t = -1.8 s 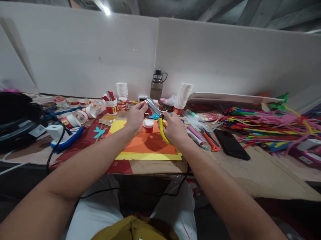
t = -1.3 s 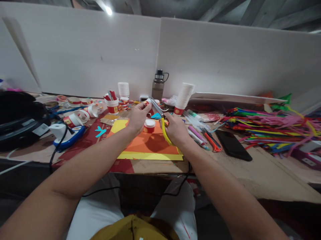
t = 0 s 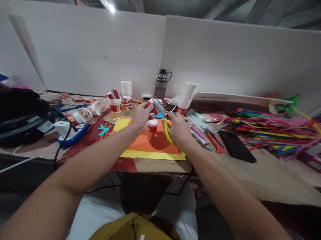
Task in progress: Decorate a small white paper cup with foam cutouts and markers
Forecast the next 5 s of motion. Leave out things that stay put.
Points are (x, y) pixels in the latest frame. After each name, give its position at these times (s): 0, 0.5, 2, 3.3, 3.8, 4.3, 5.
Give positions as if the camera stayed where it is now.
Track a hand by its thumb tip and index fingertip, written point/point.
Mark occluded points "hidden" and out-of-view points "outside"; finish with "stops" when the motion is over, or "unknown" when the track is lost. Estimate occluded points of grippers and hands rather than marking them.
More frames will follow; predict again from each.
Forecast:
left hand: (154, 103)/(155, 104) (155, 101)/(154, 102) (156, 102)/(156, 104) (157, 100)/(157, 101) (161, 103)/(159, 104) (159, 102)/(158, 103) (160, 105)/(160, 105)

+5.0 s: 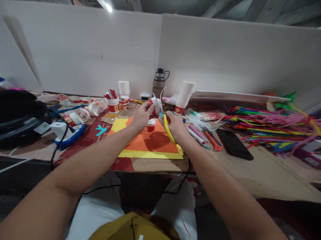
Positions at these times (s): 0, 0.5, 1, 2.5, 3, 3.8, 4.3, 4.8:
red and white paper cup ring: (153, 103) (149, 94) (155, 102) (132, 93) (149, 98) (102, 71) (81, 94) (78, 99)
left hand: (157, 104)/(157, 104) (149, 98)/(147, 98) (153, 103)/(150, 105) (135, 97)/(135, 96) (149, 109)/(150, 107) (112, 84)/(115, 81) (100, 100)/(92, 94) (101, 97)/(101, 90)
right hand: (160, 118)/(162, 120) (157, 120)/(161, 122) (158, 118)/(162, 122) (160, 115)/(162, 117) (158, 117)/(162, 119) (158, 117)/(161, 118) (156, 121)/(158, 120) (154, 124)/(156, 123)

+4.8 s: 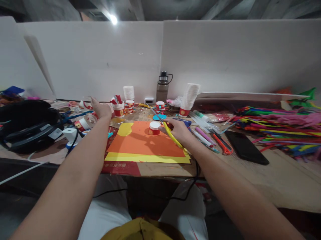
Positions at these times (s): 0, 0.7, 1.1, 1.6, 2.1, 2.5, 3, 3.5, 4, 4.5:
yellow-handled scissors: (166, 126) (173, 117) (174, 117) (176, 117) (173, 117) (170, 122) (171, 121) (172, 119) (168, 124) (168, 124)
short red and white paper cup: (154, 128) (154, 128) (155, 128) (155, 125) (152, 107) (145, 103) (151, 103) (144, 97) (147, 96) (149, 98)
left hand: (108, 103)/(108, 96) (138, 99)/(137, 98) (160, 128)/(161, 113) (159, 130)/(159, 124) (148, 104)/(151, 103) (141, 97)/(144, 102) (147, 101)/(147, 105) (145, 101)/(140, 96) (147, 100)/(142, 92) (151, 103)/(146, 98)
right hand: (159, 128)/(161, 126) (166, 119)/(167, 118) (167, 119)/(168, 117) (167, 117)/(169, 117) (164, 118)/(165, 115) (163, 123)/(166, 125) (164, 123)/(165, 120) (167, 124)/(165, 113) (162, 126)/(164, 127) (162, 127)/(164, 128)

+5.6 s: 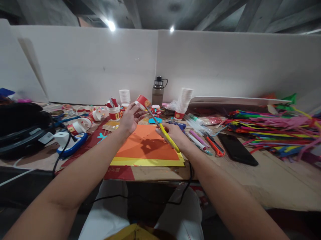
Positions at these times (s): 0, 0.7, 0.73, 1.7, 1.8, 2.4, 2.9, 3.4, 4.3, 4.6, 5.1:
short red and white paper cup: (142, 102) (143, 102) (143, 102) (143, 102) (143, 102) (143, 102) (143, 102) (144, 101) (140, 103) (143, 104) (147, 107)
left hand: (140, 103)/(138, 104) (144, 106)/(140, 103) (144, 106)/(140, 102) (143, 105)/(141, 103) (143, 105)/(141, 102) (144, 106)/(141, 102) (143, 105)/(141, 102) (146, 109)/(140, 97) (137, 100)/(137, 106) (139, 101)/(140, 108) (145, 106)/(144, 109)

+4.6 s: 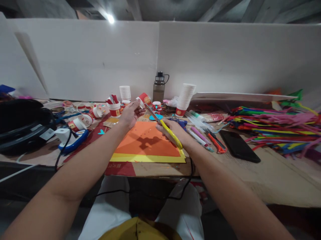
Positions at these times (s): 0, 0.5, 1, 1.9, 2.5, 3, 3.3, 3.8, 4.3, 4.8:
short red and white paper cup: (144, 100) (148, 104) (149, 104) (150, 105) (151, 106) (151, 104) (152, 106) stops
left hand: (139, 97)/(140, 104) (145, 102)/(145, 106) (146, 100)/(147, 106) (148, 103)/(146, 108) (150, 105)/(149, 107) (146, 100)/(148, 106) (149, 103)/(148, 107) (148, 103)/(147, 106) (150, 105)/(148, 105) (147, 103)/(147, 105)

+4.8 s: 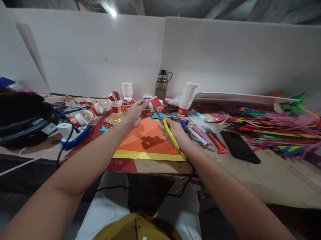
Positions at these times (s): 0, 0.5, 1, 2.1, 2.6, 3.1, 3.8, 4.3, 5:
left hand: (151, 100)/(150, 103) (153, 101)/(151, 102) (154, 103)/(152, 102) (153, 101)/(152, 101) (154, 103)/(153, 103) (154, 104)/(153, 103) (154, 103)/(155, 103) (155, 105)/(156, 103) (152, 102)/(154, 108)

